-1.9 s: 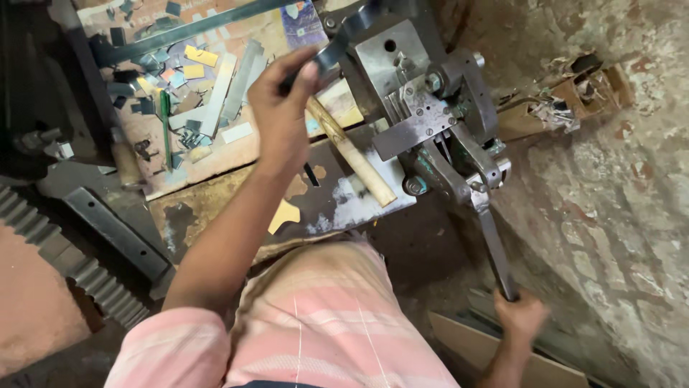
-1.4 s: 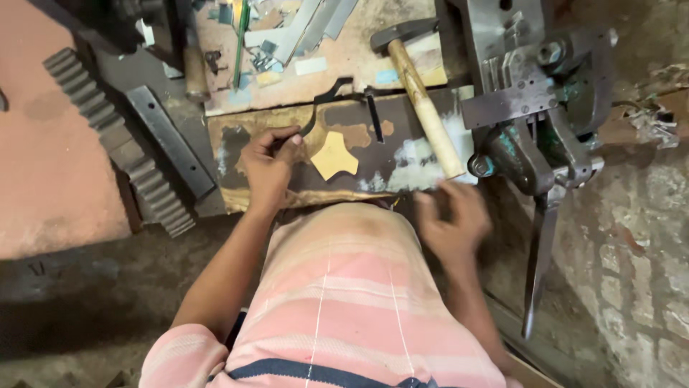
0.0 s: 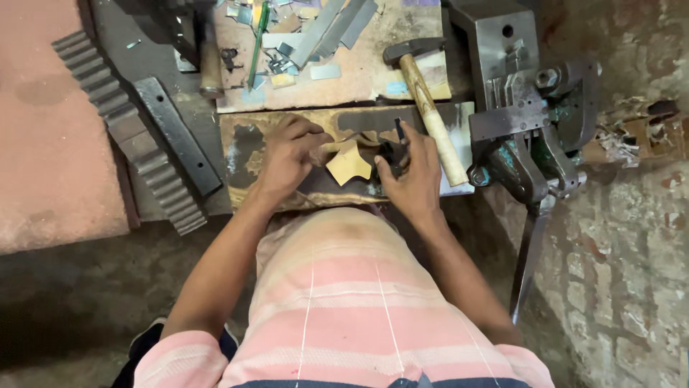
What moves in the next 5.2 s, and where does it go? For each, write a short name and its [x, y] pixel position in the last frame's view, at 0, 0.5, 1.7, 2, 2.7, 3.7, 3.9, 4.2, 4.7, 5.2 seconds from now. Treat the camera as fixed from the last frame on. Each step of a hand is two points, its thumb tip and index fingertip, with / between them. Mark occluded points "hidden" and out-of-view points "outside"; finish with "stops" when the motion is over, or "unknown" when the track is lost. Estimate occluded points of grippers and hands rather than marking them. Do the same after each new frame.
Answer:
bent dark steel strip: [361, 138] [361, 126] [379, 142] [376, 143] [372, 164] [361, 169] [362, 171] [368, 174] [371, 177] [372, 182]
yellow star-shaped template: [349, 164] [349, 164] [345, 154] [357, 168] [358, 195] [352, 193] [351, 195] [356, 194] [363, 198] [358, 202]
dark blue pen: [399, 129] [399, 129] [399, 129] [399, 129] [399, 129] [408, 141] [416, 144] [422, 147] [399, 162] [424, 156]
left hand: [308, 156]/[328, 136] [316, 135]/[322, 115] [351, 156]/[344, 133] [365, 170]/[360, 148] [377, 197]/[360, 183] [367, 199]/[351, 183] [368, 201]/[350, 186] [370, 204]/[354, 188] [373, 205]/[359, 192] [375, 203]/[360, 189]
right hand: [381, 162]/[401, 129] [397, 145]/[395, 133] [384, 170]/[382, 167] [377, 170]/[375, 167] [383, 189]/[384, 186] [413, 159]/[419, 149] [419, 161]/[424, 149] [404, 172]/[405, 166] [382, 180]/[394, 165] [406, 155]/[421, 145]

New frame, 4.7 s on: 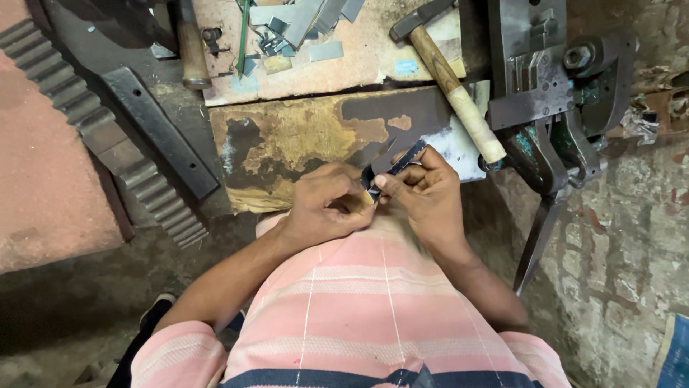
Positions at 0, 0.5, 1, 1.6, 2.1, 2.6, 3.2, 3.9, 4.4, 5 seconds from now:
bent dark steel strip: [368, 176] [370, 182] [357, 151] [421, 118] [520, 33] [519, 40] [512, 49] [517, 56] [526, 43] [390, 147]
yellow star-shaped template: [361, 199] [356, 205] [341, 179] [281, 152] stops
dark blue pen: [401, 164] [424, 150] [396, 144] stops
long steel lever handle: [538, 242] [538, 242] [538, 242] [538, 242] [478, 265] [502, 317] [475, 297] [475, 304] [470, 280] [539, 241]
left hand: [372, 206]/[356, 193] [374, 204]/[358, 190] [351, 185]/[340, 165] [411, 151]/[408, 138] [497, 55]/[498, 42] [498, 50]/[506, 40] [486, 47]/[507, 44] [488, 44]/[508, 49] [499, 34]/[517, 38] [384, 182]/[388, 165]
right hand: [381, 178]/[392, 162] [404, 146]/[420, 134] [364, 185]/[365, 181] [406, 153]/[411, 144] [470, 294]/[485, 301] outside [487, 333]/[494, 338] [474, 318]/[489, 329] [466, 312]/[482, 321] [399, 184]/[401, 169]

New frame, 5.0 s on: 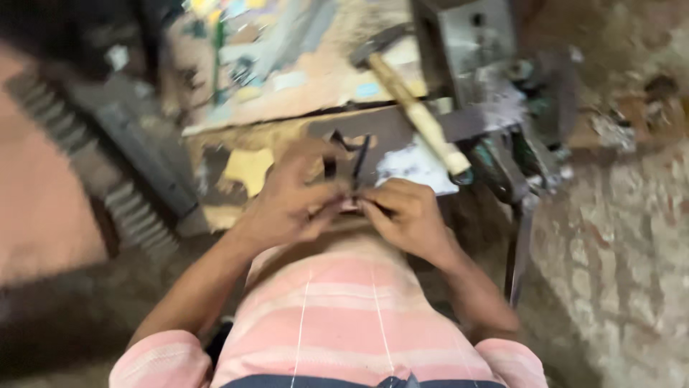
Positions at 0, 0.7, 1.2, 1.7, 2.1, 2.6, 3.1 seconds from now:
bent dark steel strip: [347, 167] [215, 176] [234, 157] [245, 158] [286, 171] [295, 173] [299, 174]
yellow star-shaped template: [250, 169] [276, 160] [317, 152] [317, 151] [297, 173] [308, 175] [316, 180]
left hand: [340, 199]/[337, 184] [205, 183]/[204, 169] [244, 166]/[229, 140] [242, 166]/[240, 142] [280, 173]/[289, 152] [292, 175]/[303, 160] [295, 179]/[310, 160]
right hand: [362, 201]/[363, 187] [282, 172]/[289, 132] [338, 161]/[324, 112] [323, 171]/[323, 128] [308, 193]/[301, 160] [314, 195]/[314, 160] [320, 192]/[334, 153]

